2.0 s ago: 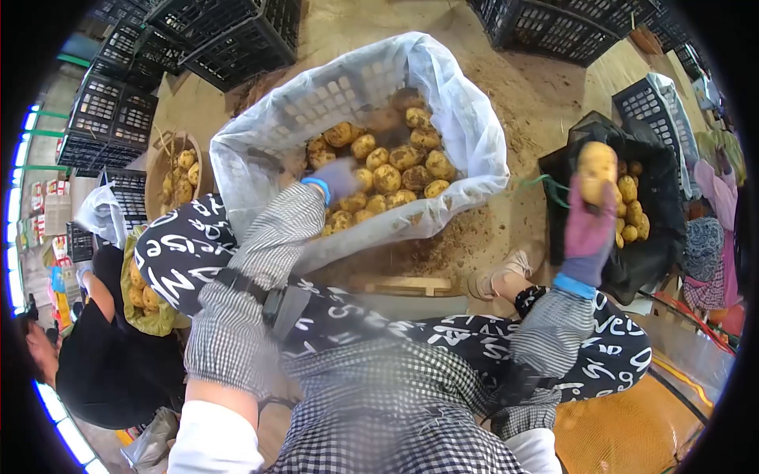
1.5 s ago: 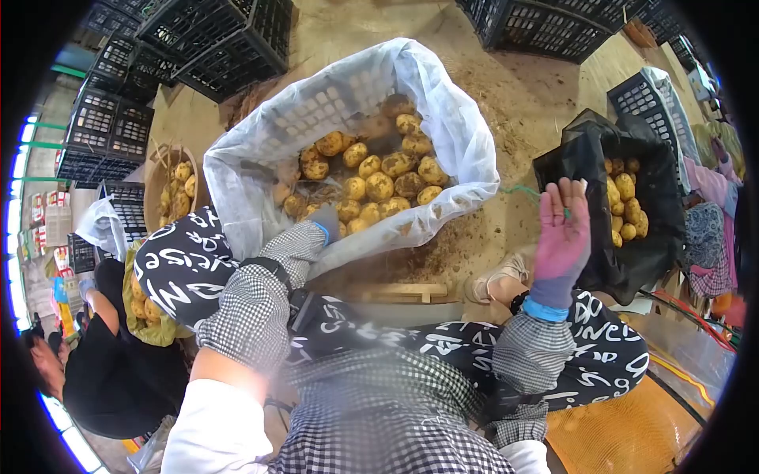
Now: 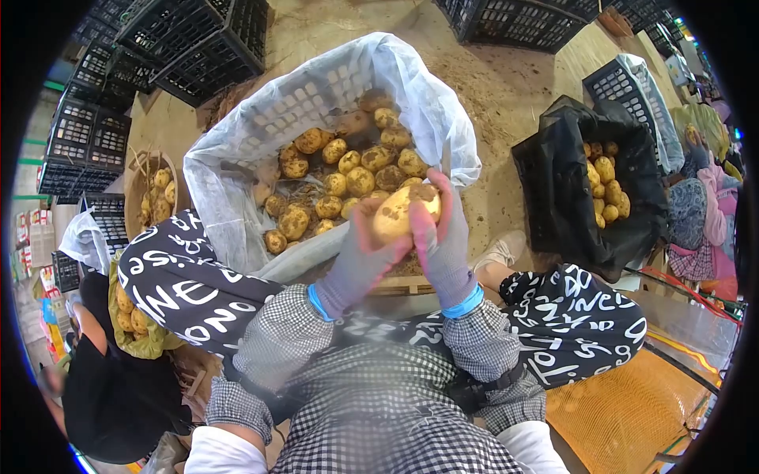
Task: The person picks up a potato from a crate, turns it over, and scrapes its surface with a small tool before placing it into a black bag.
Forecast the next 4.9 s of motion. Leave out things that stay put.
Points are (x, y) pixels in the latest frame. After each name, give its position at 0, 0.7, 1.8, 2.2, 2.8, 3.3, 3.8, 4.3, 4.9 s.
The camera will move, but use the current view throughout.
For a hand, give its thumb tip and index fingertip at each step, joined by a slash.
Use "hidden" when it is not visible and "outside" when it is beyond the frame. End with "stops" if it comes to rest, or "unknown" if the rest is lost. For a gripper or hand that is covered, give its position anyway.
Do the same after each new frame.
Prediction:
small flat scraper with green cord: (446, 164) (435, 167) (425, 164) (430, 168) (438, 175) (381, 196) (415, 188) (423, 167) (428, 169)
large oblong muddy potato: (407, 210) (396, 208) (372, 210) (365, 214) (348, 201) (354, 205) (351, 201) (365, 215) (366, 212)
left hand: (402, 231)/(384, 203) (396, 228)/(381, 189) (393, 235)/(373, 180) (389, 226)/(379, 180) (337, 191)/(358, 171) (359, 201)/(356, 178) (364, 211)/(352, 174) (396, 242)/(376, 176) (392, 237)/(372, 176)
right hand: (413, 206)/(430, 174) (429, 197)/(425, 174) (389, 233)/(410, 178) (381, 242)/(399, 181) (427, 205)/(444, 163) (392, 221)/(396, 182) (415, 206)/(417, 173) (400, 229)/(407, 175) (409, 216)/(414, 176)

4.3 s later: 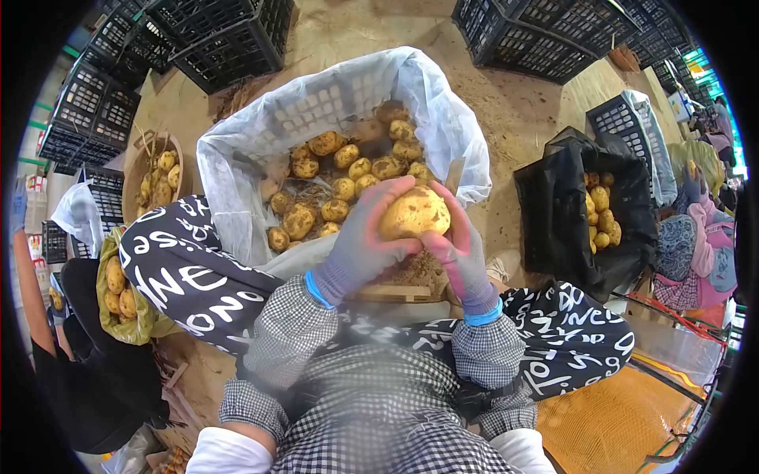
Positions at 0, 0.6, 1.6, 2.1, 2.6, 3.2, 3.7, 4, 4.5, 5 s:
small flat scraper with green cord: (453, 180) (455, 183) (430, 203) (434, 203) (415, 205) (459, 178) (490, 178) (506, 179) (531, 180) hidden
large oblong muddy potato: (414, 214) (413, 213) (401, 210) (401, 209) (403, 212) (420, 211) (465, 202) (603, 192) stops
large mud-patched yellow potato: hidden hidden hidden hidden hidden hidden hidden hidden (330, 183) (413, 225)
left hand: (419, 247)/(407, 183) (418, 241)/(401, 183) (414, 235)/(390, 191) (412, 225)/(389, 190) (412, 236)/(391, 190) (404, 222)/(406, 184) (430, 184)/(425, 140) (316, 207)/(319, 188) (335, 206)/(323, 167) (397, 186)/(397, 181)
right hand: (431, 233)/(434, 186) (436, 223)/(440, 188) (433, 220)/(435, 194) (433, 220)/(437, 194) (416, 228)/(413, 202) (428, 231)/(446, 184) (488, 213)/(471, 190) (608, 209)/(603, 193) (515, 197)/(517, 177) (411, 261)/(419, 201)

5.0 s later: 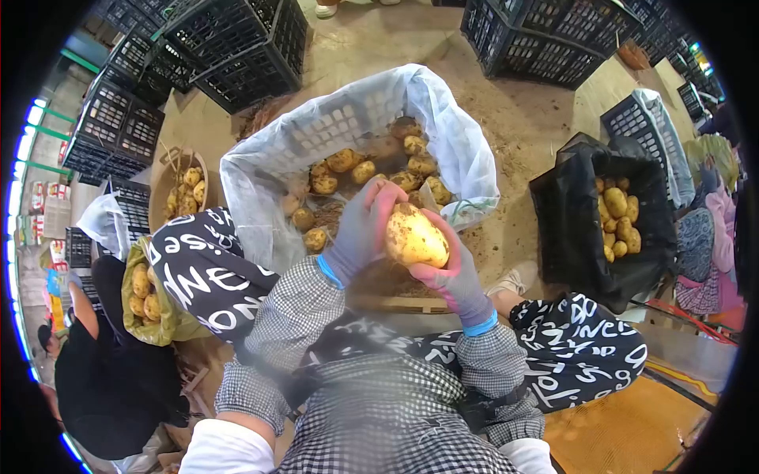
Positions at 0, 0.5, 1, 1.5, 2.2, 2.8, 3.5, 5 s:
small flat scraper with green cord: hidden hidden hidden hidden (413, 226) (415, 217) (457, 211) (485, 198)
large mud-patched yellow potato: (415, 237) (411, 222) (417, 230) (423, 220) (419, 218) (413, 217) (414, 216) (430, 215)
left hand: (398, 200)/(400, 195) (394, 219)/(401, 184) (399, 204)/(402, 200) (423, 245)/(416, 190) (420, 249)/(402, 194) (421, 244)/(402, 191) (418, 236)/(404, 187) (415, 222)/(410, 183)
right hand: (411, 270)/(422, 214) (398, 262)/(432, 194) (417, 260)/(440, 202) (442, 230)/(446, 197) (418, 244)/(416, 214) (431, 236)/(425, 213) (464, 226)/(461, 204) (441, 238)/(460, 197)

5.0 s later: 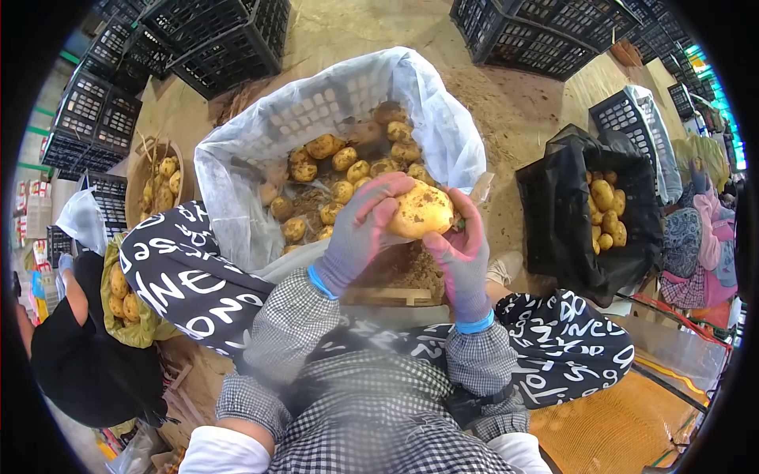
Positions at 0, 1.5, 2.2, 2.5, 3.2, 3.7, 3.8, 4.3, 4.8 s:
small flat scraper with green cord: (478, 193) hidden hidden hidden (425, 189) hidden hidden hidden hidden
large mud-patched yellow potato: (419, 210) (408, 225) (378, 224) (378, 232) (387, 240) (433, 223) (523, 191) hidden hidden
left hand: (402, 218)/(397, 174) (378, 202)/(393, 188) (357, 211)/(376, 199) (368, 226)/(379, 208) (387, 249)/(387, 206) (372, 179)/(382, 165) (313, 140)/(305, 123) (332, 148)/(322, 143) (382, 145)/(389, 131)
right hand: (431, 236)/(450, 190) (402, 257)/(434, 202) (414, 244)/(411, 213) (418, 244)/(407, 219) (417, 233)/(406, 215) (456, 225)/(448, 199) (557, 198)/(533, 176) (606, 204)/(598, 187) (509, 208)/(502, 191)

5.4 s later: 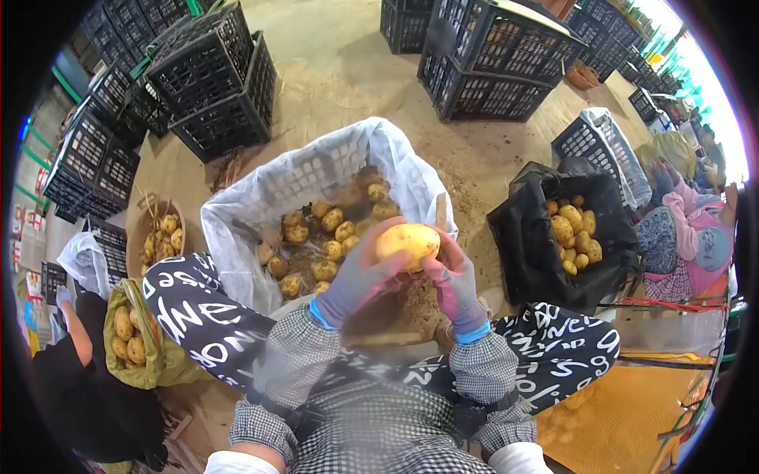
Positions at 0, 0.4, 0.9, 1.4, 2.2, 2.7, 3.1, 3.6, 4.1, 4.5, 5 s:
small flat scraper with green cord: (441, 214) (426, 216) (523, 189) (532, 193) (544, 198) hidden hidden hidden hidden hidden (435, 218)
smooth oval yellow potato: (408, 245) (404, 244) (502, 211) hidden hidden hidden hidden hidden hidden hidden hidden
round speckled yellow potato: hidden hidden hidden hidden hidden (394, 238) (393, 268) (449, 230) (715, 229) hidden hidden
round mud-spotted yellow potato: hidden hidden hidden hidden hidden hidden hidden hidden hidden (364, 242) (404, 248)
left hand: (407, 254)/(403, 221) (403, 263)/(396, 224) (371, 234)/(380, 200) (283, 207)/(300, 195) (390, 225)/(371, 213) (380, 217)/(394, 224) (376, 239)/(384, 252) (299, 178)/(317, 170) (351, 254)/(362, 237) (368, 257)/(362, 228) (413, 261)/(403, 219)
right hand: (427, 260)/(425, 228) (424, 252)/(418, 232) (509, 221)/(503, 204) (709, 256)/(712, 247) (535, 220)/(532, 205) (405, 257)/(405, 222) (390, 282)/(394, 248) (463, 227)/(445, 223) (724, 220)/(723, 212) (739, 248)/(740, 243) (397, 278)/(420, 218)

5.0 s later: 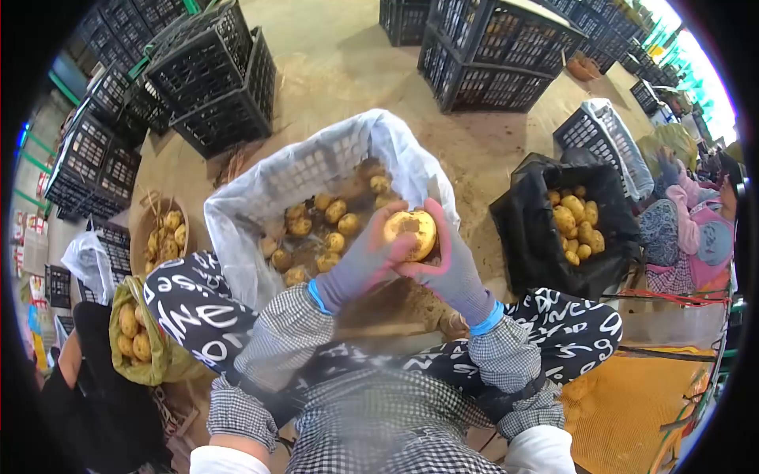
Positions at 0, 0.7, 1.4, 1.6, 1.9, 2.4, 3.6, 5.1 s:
small flat scraper with green cord: (440, 204) (429, 216) (409, 236) (392, 245) (419, 242) (440, 210) hidden (421, 231)
round mud-spotted yellow potato: (409, 235) (407, 243) (387, 233) (391, 231) (389, 231) (404, 233) (547, 199) (546, 200)
left hand: (419, 247)/(408, 206) (399, 243)/(404, 229) (400, 259)/(389, 223) (399, 260)/(390, 225) (398, 260)/(389, 220) (414, 269)/(400, 218) (327, 191)/(322, 190) (406, 255)/(401, 235)
right hand: (403, 265)/(425, 205) (396, 273)/(420, 224) (422, 257)/(417, 230) (410, 272)/(407, 242) (424, 258)/(421, 236) (422, 264)/(425, 221) (567, 206)/(554, 192) (401, 279)/(408, 236)

